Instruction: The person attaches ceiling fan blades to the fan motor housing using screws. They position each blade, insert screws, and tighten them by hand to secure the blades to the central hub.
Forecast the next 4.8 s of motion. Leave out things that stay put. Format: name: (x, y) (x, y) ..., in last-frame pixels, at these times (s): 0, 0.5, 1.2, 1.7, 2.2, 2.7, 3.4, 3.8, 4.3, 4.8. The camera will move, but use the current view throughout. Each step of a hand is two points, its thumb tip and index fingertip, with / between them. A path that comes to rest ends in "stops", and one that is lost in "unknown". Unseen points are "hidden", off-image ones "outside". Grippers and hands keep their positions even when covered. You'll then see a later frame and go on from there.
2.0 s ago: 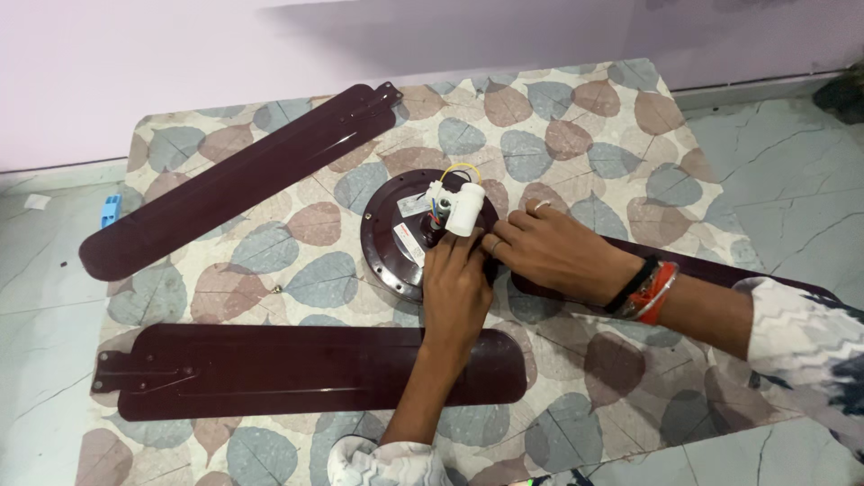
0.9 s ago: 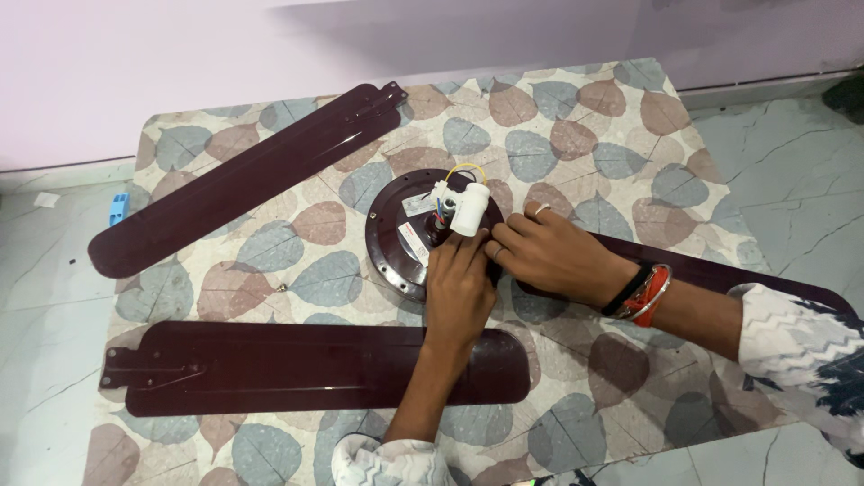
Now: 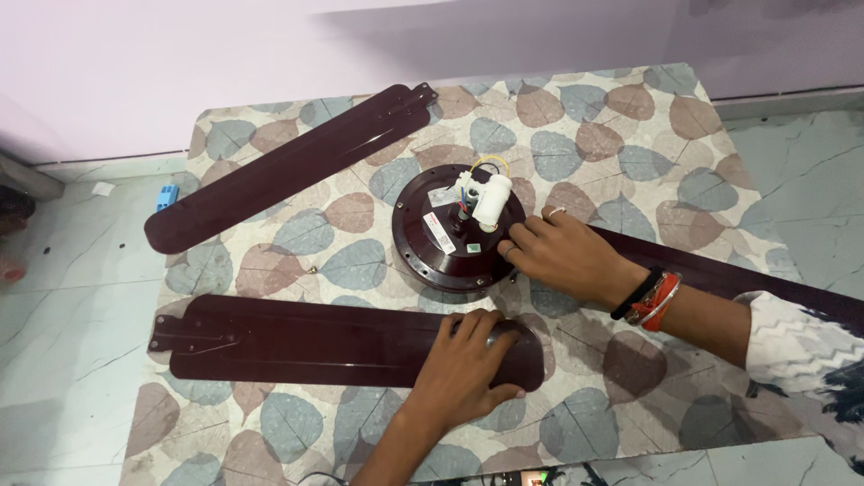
maroon fan blade: (348, 344) (341, 359) (311, 377) (285, 396) (254, 401) (254, 428) (237, 474) (227, 469) (212, 454) (222, 380)
small metal screw: (313, 270) (313, 270) (313, 270) (313, 270) (313, 270) (313, 270) (290, 261) (299, 271) (367, 285) (423, 311)
left hand: (523, 399)/(511, 335) (508, 432)/(501, 371) (393, 398)/(365, 362) (337, 424)/(315, 401) (317, 442)/(267, 376) (320, 364)/(255, 316) (306, 412)/(280, 353) (332, 392)/(286, 343) (344, 386)/(335, 335) (377, 354)/(386, 307)
right hand: (530, 258)/(511, 241) (538, 259)/(511, 240) (541, 266)/(524, 250) (543, 271)/(525, 251) (544, 267)/(526, 251) (423, 304)/(403, 295) (277, 285)/(273, 266) (295, 282)/(277, 272) (381, 312)/(362, 285) (454, 336)/(427, 311)

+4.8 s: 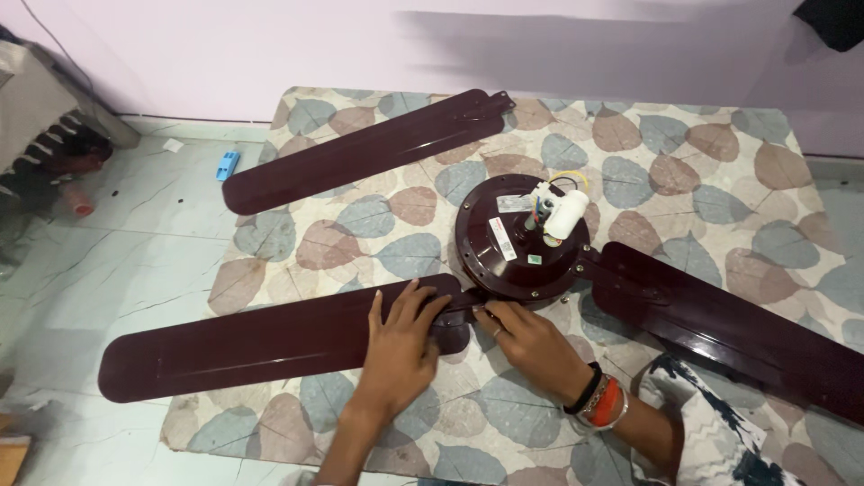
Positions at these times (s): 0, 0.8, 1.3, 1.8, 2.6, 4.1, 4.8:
maroon fan blade: (286, 340) (282, 343) (274, 343) (280, 330) (274, 322) (280, 306) (280, 304)
maroon fan blade: (729, 328) (729, 328) (729, 328) (729, 328) (702, 380) (676, 372) (705, 377)
small metal screw: (475, 309) (475, 324) (507, 319) (499, 306) (477, 305) hidden hidden
left hand: (431, 343)/(446, 299) (458, 326)/(451, 289) (462, 322)/(460, 297) (459, 293)/(457, 272) (442, 285)/(458, 251) (423, 300)/(464, 255) (433, 295)/(465, 255)
right hand: (506, 340)/(483, 309) (504, 350)/(489, 328) (535, 357)/(514, 321) (532, 333)/(504, 309) (509, 331)/(483, 311) (485, 314)/(485, 299) (502, 295)/(480, 282)

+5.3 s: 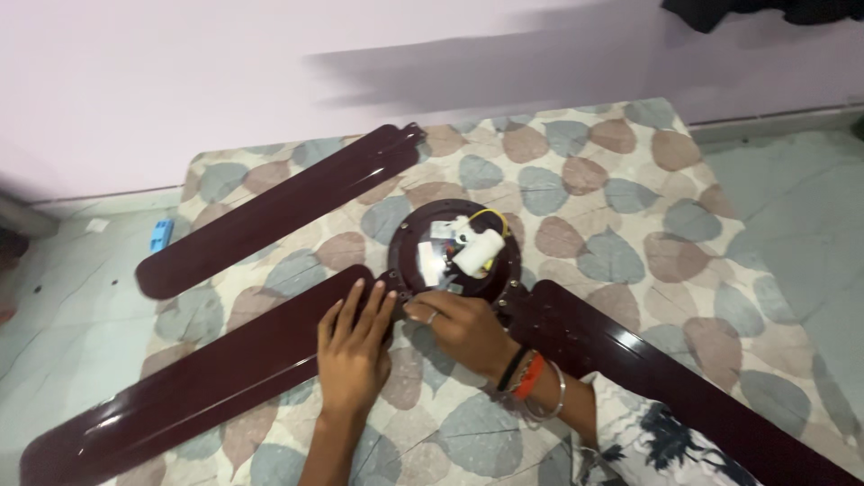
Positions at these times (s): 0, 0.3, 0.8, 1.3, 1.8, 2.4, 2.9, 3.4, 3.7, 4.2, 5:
maroon fan blade: (661, 378) (692, 382) (685, 387) (637, 393) (633, 390) (632, 371) (608, 372) (606, 379) (596, 387) (596, 395) (585, 388)
right hand: (418, 315)/(409, 304) (421, 313)/(410, 298) (424, 308)/(413, 292) (431, 289)/(414, 279) (434, 289)/(411, 288) (436, 297)/(419, 296) (422, 296)/(409, 289) (413, 299)/(408, 288) (407, 295)/(403, 287) (412, 297)/(400, 290) (422, 304)/(402, 298)

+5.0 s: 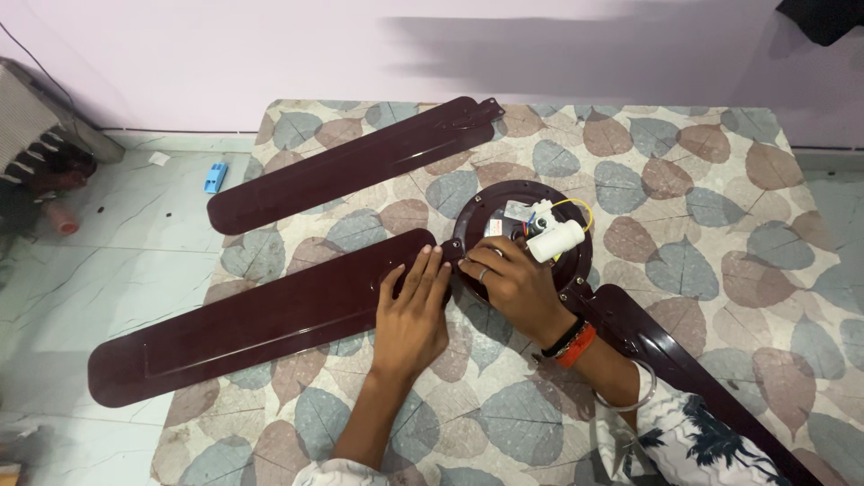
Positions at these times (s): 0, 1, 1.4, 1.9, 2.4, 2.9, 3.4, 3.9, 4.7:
left hand: (432, 299)/(445, 263) (453, 277)/(456, 260) (457, 275)/(454, 266) (454, 275)/(454, 266) (453, 277)/(452, 266) (449, 281)/(448, 264) (448, 279)/(449, 262) stops
right hand: (483, 273)/(465, 264) (480, 276)/(460, 263) (477, 271)/(470, 260) (493, 282)/(481, 275) (485, 274)/(465, 261) (474, 267)/(463, 254) (470, 268)/(483, 264) (464, 269)/(464, 263) (463, 267)/(462, 257)

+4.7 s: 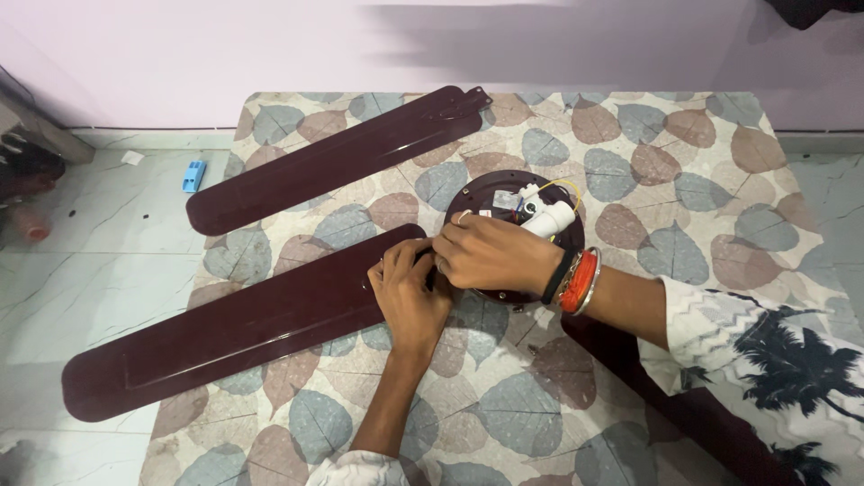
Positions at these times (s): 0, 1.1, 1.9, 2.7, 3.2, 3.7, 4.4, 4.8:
right hand: (456, 259)/(455, 249) (460, 260)/(461, 255) (458, 258)/(473, 258) (455, 256)/(464, 247) (453, 259)/(462, 259) (456, 255)/(466, 249) (453, 250)/(459, 249) (451, 257)/(462, 260)

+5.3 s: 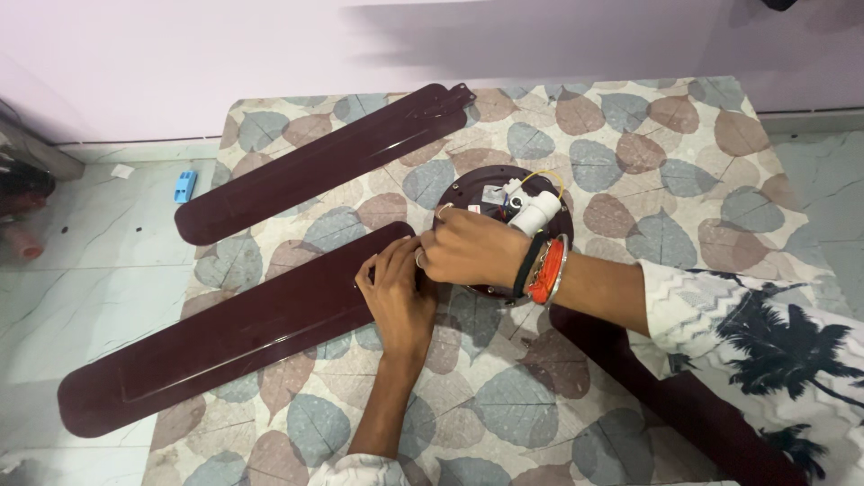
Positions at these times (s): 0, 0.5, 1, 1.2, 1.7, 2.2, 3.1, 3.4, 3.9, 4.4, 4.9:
left hand: (425, 273)/(421, 245) (422, 274)/(422, 244) (429, 271)/(421, 243) (425, 268)/(420, 244) (422, 270)/(420, 246) (423, 274)/(427, 259) (423, 274)/(425, 260) (426, 276)/(424, 254) (429, 275)/(427, 256) (433, 270)/(432, 257) (423, 290)/(427, 270)
right hand: (440, 259)/(444, 251) (446, 264)/(444, 258) (446, 262)/(448, 260) (447, 264)/(443, 258) (438, 261)/(439, 254) (449, 266)/(453, 258) (455, 264)/(448, 255) (441, 265)/(437, 256) (450, 270)/(461, 266) (449, 265)/(461, 259) (458, 259)/(451, 252)

